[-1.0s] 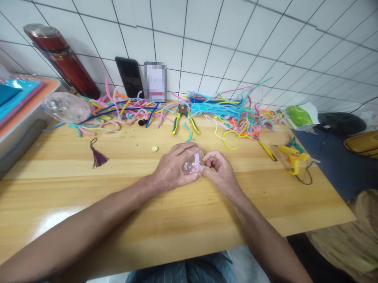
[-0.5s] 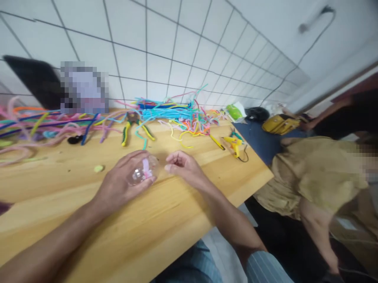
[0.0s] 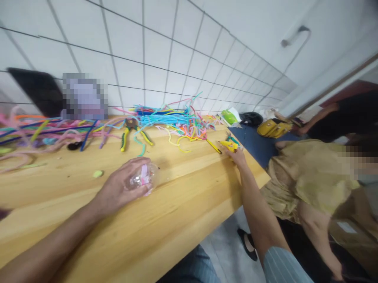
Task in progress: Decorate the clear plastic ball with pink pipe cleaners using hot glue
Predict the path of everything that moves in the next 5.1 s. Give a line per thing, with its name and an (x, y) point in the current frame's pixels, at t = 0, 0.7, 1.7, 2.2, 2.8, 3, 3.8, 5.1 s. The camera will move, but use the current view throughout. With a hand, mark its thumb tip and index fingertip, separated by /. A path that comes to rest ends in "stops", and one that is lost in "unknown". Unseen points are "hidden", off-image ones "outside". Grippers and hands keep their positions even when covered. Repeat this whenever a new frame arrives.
yellow hot glue gun: (217, 151) (186, 158) (180, 167) (180, 167) (182, 166) (183, 166) (184, 167) (184, 164)

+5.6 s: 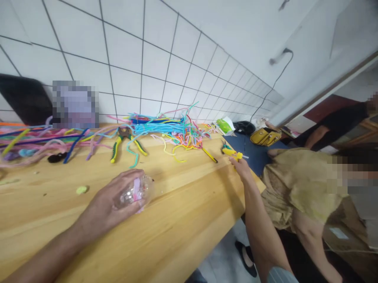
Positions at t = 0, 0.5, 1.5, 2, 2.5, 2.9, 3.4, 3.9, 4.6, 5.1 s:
clear plastic ball with pink band: (135, 192) (135, 192) (135, 191) (134, 192) (133, 192) (134, 193) (139, 191) (141, 193) (142, 198) (141, 196)
yellow hot glue gun: (233, 154) (234, 160) stops
yellow utility knife: (210, 155) (210, 155) (210, 155) (210, 155) (210, 155) (210, 155) (210, 155) (210, 155) (208, 153) (210, 167)
left hand: (141, 197)/(144, 176) (140, 197)/(144, 177) (142, 197)/(145, 176) (137, 199)/(143, 178) (138, 197)/(142, 177) (138, 197)/(143, 178) (149, 206)/(149, 176) (149, 207)/(148, 176) (148, 207)/(150, 182) (148, 204)/(150, 179)
right hand: (228, 155)/(229, 156) (238, 162)/(241, 163) (183, 160)/(181, 163) (185, 158)/(184, 159) (186, 156)/(183, 156) (186, 156)/(183, 157) (186, 157)/(184, 157) (183, 157)/(183, 157) (211, 149)/(210, 148) (215, 168)/(212, 170)

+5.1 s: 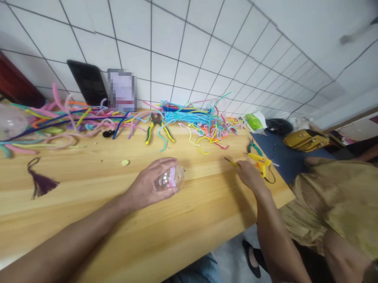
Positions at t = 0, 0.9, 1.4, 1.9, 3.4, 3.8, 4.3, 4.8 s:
clear plastic ball with pink band: (169, 178) (165, 175) (161, 176) (162, 175) (165, 167) stops
yellow utility knife: (233, 164) (207, 152) (220, 154) stops
teal needle-nose pliers: (253, 146) (253, 146) (253, 146) (253, 130) (192, 176) stops
left hand: (174, 186)/(178, 165) (170, 181)/(172, 161) (163, 183)/(169, 162) (167, 181)/(172, 161) (173, 178)/(174, 155) stops
right hand: (238, 166)/(234, 167) (212, 157)/(207, 150) (249, 138)/(257, 140) (251, 131)/(254, 132) (193, 178)/(188, 168) stops

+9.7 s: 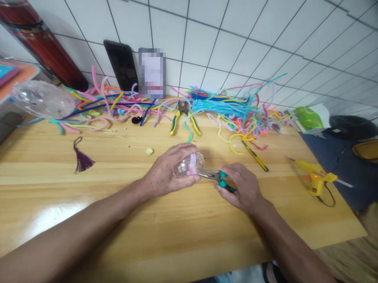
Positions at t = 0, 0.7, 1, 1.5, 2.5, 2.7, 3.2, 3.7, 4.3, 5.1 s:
teal needle-nose pliers: (219, 178) (220, 176) (228, 159) (233, 162) stops
right hand: (219, 182)/(217, 169) (219, 181)/(218, 167) (225, 165)/(227, 157) (209, 163)/(204, 160) (207, 160)/(204, 162) (207, 159)/(204, 164) (204, 161)/(206, 163) (205, 160)/(204, 166) (208, 158)/(206, 160) (210, 156)/(208, 161)

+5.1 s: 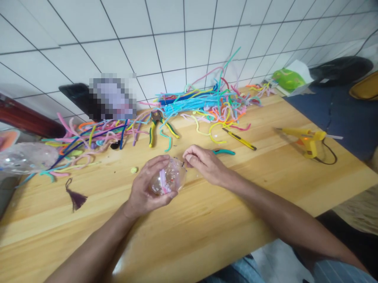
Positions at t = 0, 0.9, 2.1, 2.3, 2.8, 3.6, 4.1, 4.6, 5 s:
left hand: (175, 189)/(169, 162) (178, 189)/(172, 163) (184, 199)/(154, 156) (186, 201)/(159, 160) (186, 202)/(167, 165) (180, 186)/(170, 156) (180, 182)/(170, 156) stops
right hand: (186, 157)/(186, 162) (187, 160)/(187, 165) (177, 206)/(172, 152) (178, 209)/(172, 153) (178, 212)/(166, 161) (177, 195)/(173, 152) (180, 191)/(170, 178) (178, 191)/(163, 182) (177, 189)/(163, 181)

